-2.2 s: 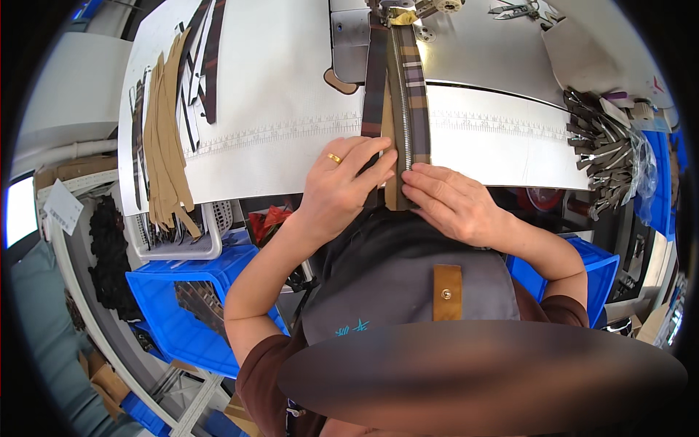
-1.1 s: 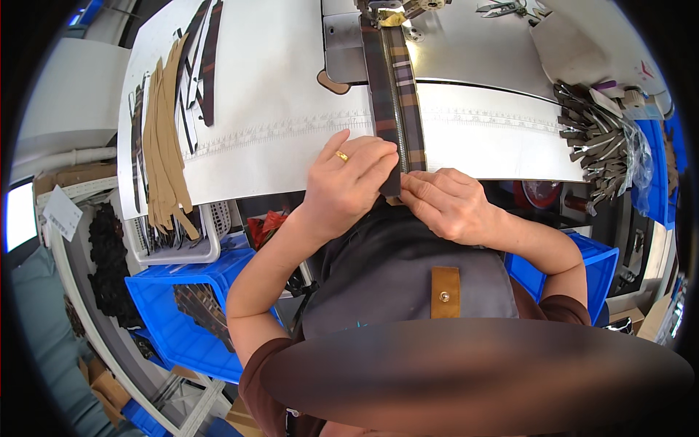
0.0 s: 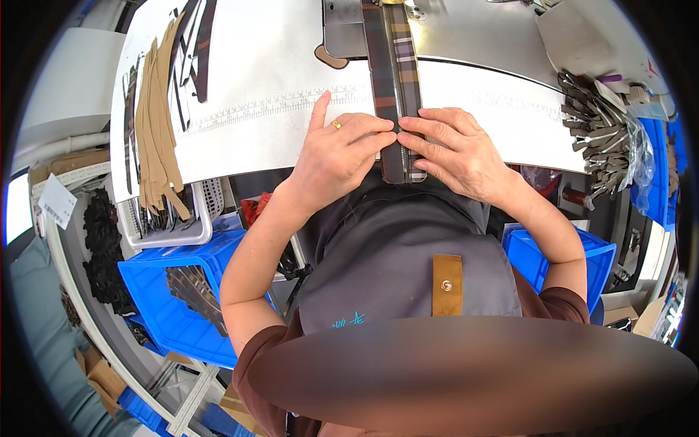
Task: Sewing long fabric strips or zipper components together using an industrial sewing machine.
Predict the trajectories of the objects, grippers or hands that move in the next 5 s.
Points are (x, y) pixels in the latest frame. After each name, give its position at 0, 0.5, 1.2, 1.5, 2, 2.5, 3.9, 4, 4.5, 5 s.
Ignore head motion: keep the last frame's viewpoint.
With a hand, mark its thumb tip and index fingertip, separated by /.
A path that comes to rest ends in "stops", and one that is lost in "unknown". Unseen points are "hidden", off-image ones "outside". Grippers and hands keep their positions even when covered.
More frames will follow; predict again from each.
zipper with plaid fabric trim: (402, 85) (403, 84) (403, 84) (401, 83) (401, 84) (400, 84) (397, 53) (396, 46) (393, 27) (388, 16)
dark plaid fabric strip: (381, 83) (381, 83) (381, 83) (381, 82) (383, 86) (382, 85) (381, 55) (380, 48) (379, 21) (371, 10)
left hand: (376, 145)/(389, 139) (377, 168)/(389, 142) (370, 147)/(386, 137) (374, 148)/(385, 138) (369, 64)/(377, 47) (374, 54)/(370, 32) (385, 67)/(382, 24) (383, 65)/(378, 23) (379, 57)/(377, 27) (372, 43)/(376, 22)
right hand: (421, 162)/(403, 134) (421, 159)/(409, 138) (411, 174)/(402, 149) (412, 173)/(403, 148) (414, 177)/(400, 150) (412, 180)/(401, 151) (424, 135)/(399, 107) (420, 126)/(396, 99) (409, 86)/(392, 64) (404, 52)/(388, 34)

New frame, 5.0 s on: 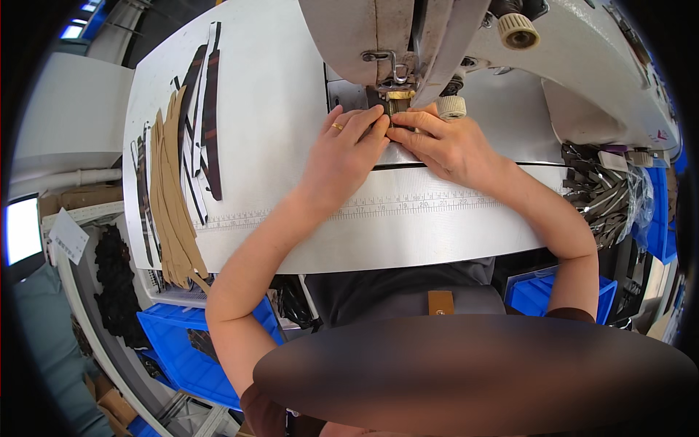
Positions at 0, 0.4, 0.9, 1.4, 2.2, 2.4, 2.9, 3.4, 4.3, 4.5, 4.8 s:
zipper with plaid fabric trim: (394, 108) (390, 109) (386, 104) (317, 160) (212, 267) (225, 289) (241, 303) (275, 280) (227, 342) stops
tan fabric strip: hidden hidden hidden hidden hidden hidden hidden hidden hidden (172, 238) (179, 221)
left hand: (380, 140)/(383, 116) (371, 135)/(379, 118) (370, 120)/(375, 101) (331, 9)/(335, 10) (194, 253)/(217, 236) (208, 275)/(233, 265) (228, 295)/(251, 286) (260, 271)/(264, 270) (212, 336)/(213, 342) (209, 336)/(207, 335) (194, 335)/(177, 338)
right hand: (411, 148)/(395, 130) (414, 139)/(402, 123) (409, 127)/(410, 114) (430, 131)/(425, 117) (424, 77)/(416, 83) (418, 114)/(406, 105) (285, 183)/(285, 178) (254, 226)/(254, 225) (260, 231)/(253, 227) (228, 262)/(215, 258) (213, 242)/(207, 237)

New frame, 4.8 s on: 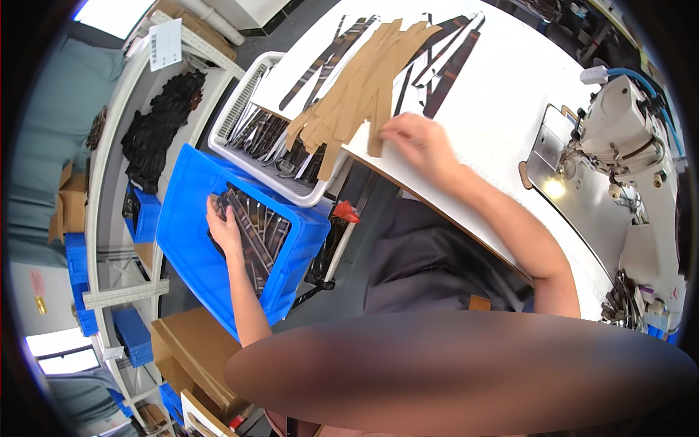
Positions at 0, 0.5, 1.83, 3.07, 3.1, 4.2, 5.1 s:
tan fabric strip: (383, 98) (516, 211) (547, 213) (535, 218) (535, 221) (539, 214) (540, 212)
olive metal zipper: hidden hidden (587, 296) (548, 244) (548, 243) (547, 233) (538, 218)
left hand: (228, 207)/(209, 196) (488, 186)/(490, 188) (554, 260)/(569, 245) (529, 201)/(548, 174) (531, 197)/(550, 171) (537, 188)/(550, 165) (539, 176)/(551, 164)
right hand: (386, 139)/(385, 132) (568, 260)/(564, 262) (573, 302)/(582, 288) (559, 232)/(567, 208) (560, 229)/(567, 205) (571, 210)/(576, 193) (552, 195)/(556, 182)

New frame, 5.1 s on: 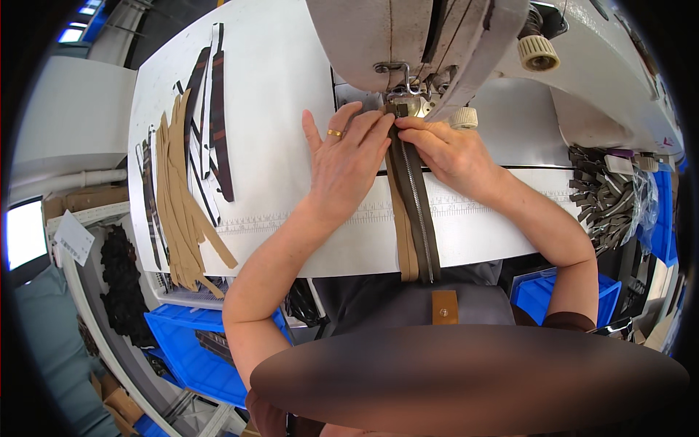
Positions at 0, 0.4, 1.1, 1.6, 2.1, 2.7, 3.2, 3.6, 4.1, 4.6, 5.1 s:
tan fabric strip: (398, 202) (395, 203) (393, 212) (400, 198) (407, 207) (394, 209) (398, 203) (405, 217) (407, 243) (407, 252) (409, 265)
olive plaid fabric strip: (150, 199) (150, 199) (150, 199) (145, 188) (139, 182) (358, 235) (384, 206) (388, 195) (395, 192) stops
left hand: (384, 143)/(388, 117) (383, 147)/(386, 123) (384, 140)/(390, 119) (156, 190)/(155, 190) (134, 167)/(136, 162) (350, 271)/(354, 247) (358, 178)/(377, 147) (377, 154)/(393, 123) (375, 143)/(390, 120) (376, 143)/(394, 121) (397, 146)/(397, 118)
right hand: (416, 149)/(408, 134) (411, 159)/(403, 133) (410, 160)/(403, 130) (417, 147)/(407, 121) (424, 152)/(417, 125) (406, 155)/(400, 128) (405, 160)/(404, 131) (405, 165)/(406, 136) (408, 166)/(408, 137) (408, 167)/(407, 137) (414, 152)/(413, 124)

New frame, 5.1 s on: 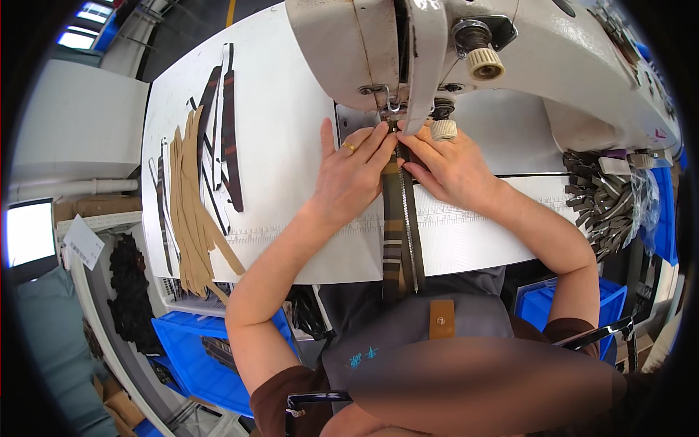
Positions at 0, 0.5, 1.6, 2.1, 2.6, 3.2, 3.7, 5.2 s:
tan fabric strip: (402, 273) (401, 271) (401, 277) (399, 278) (404, 281) hidden hidden (398, 219)
olive plaid fabric strip: (392, 208) (387, 210) (390, 207) (391, 210) (395, 212) (394, 210) (393, 209) (381, 235)
left hand: (394, 160)/(392, 134) (386, 162)/(394, 137) (383, 163)/(390, 131) (377, 156)/(394, 131) (384, 156)/(393, 134) (376, 154)/(394, 127) (377, 153)/(388, 135) (390, 268)/(398, 257)
right hand: (409, 166)/(406, 139) (411, 166)/(402, 131) (408, 162)/(409, 135) (402, 153)/(408, 116) (408, 152)/(400, 124) (415, 143)/(412, 129) (424, 139)/(414, 123) (425, 291)/(420, 283)

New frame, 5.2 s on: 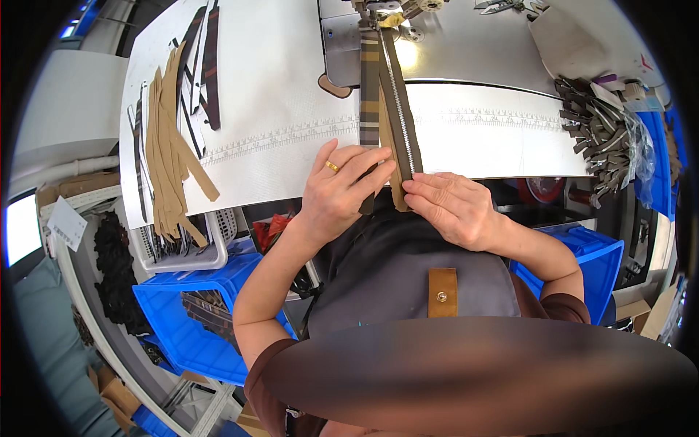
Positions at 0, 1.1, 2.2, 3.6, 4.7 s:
olive metal zipper: (400, 113) (399, 112) (396, 110) (390, 73) (383, 47)
olive plaid fabric strip: (369, 111) (384, 111) (384, 112) (377, 78) (374, 54)
left hand: (379, 180)/(388, 163) (373, 181)/(397, 165) (372, 77)/(364, 55) (371, 71)/(367, 52) (372, 73)/(368, 43)
right hand: (421, 206)/(415, 192) (418, 208)/(414, 196) (423, 196)/(406, 174) (410, 150)/(396, 119) (394, 75)/(383, 49)

